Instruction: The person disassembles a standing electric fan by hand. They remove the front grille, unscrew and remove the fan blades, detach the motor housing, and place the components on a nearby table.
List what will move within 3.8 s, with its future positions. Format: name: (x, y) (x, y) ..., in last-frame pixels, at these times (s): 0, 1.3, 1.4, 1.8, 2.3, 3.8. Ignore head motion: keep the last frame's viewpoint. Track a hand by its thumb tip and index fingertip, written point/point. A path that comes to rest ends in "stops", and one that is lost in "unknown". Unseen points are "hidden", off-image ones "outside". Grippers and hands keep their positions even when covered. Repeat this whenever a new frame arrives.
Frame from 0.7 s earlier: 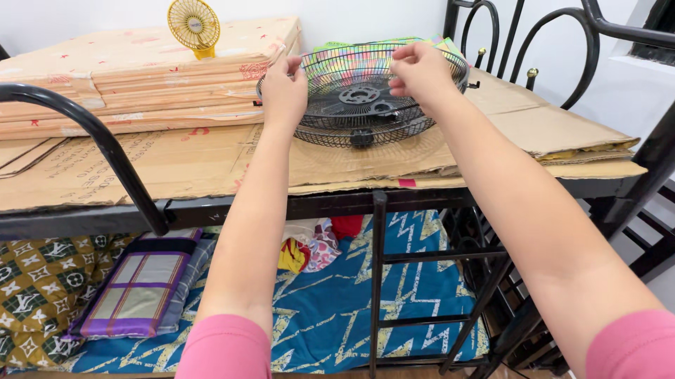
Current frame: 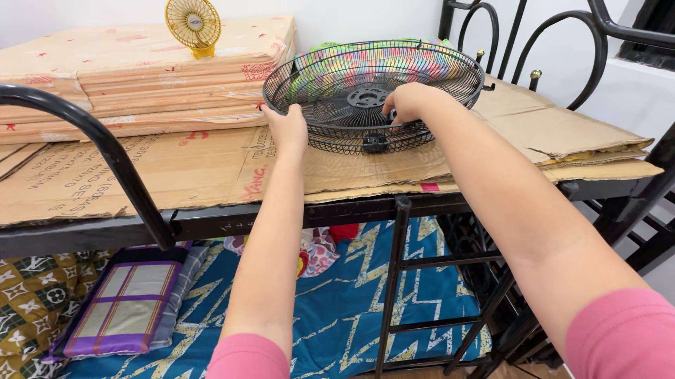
black wire rear fan grille: (369, 98) (351, 84) (348, 69) (383, 49) (499, 108) outside
black plastic locking ring nut: (391, 114) (466, 116) (489, 110) (496, 150) (514, 149) (514, 149)
left hand: (294, 107)/(264, 102) (293, 111)/(258, 86) (289, 110)/(252, 85) (288, 108)/(264, 73) (359, 134)/(350, 82) (657, 294)/(656, 277)
right hand: (394, 132)/(384, 112) (456, 121)/(472, 98) (476, 112)/(496, 94) (512, 107)/(520, 98) outside/(659, 170) outside

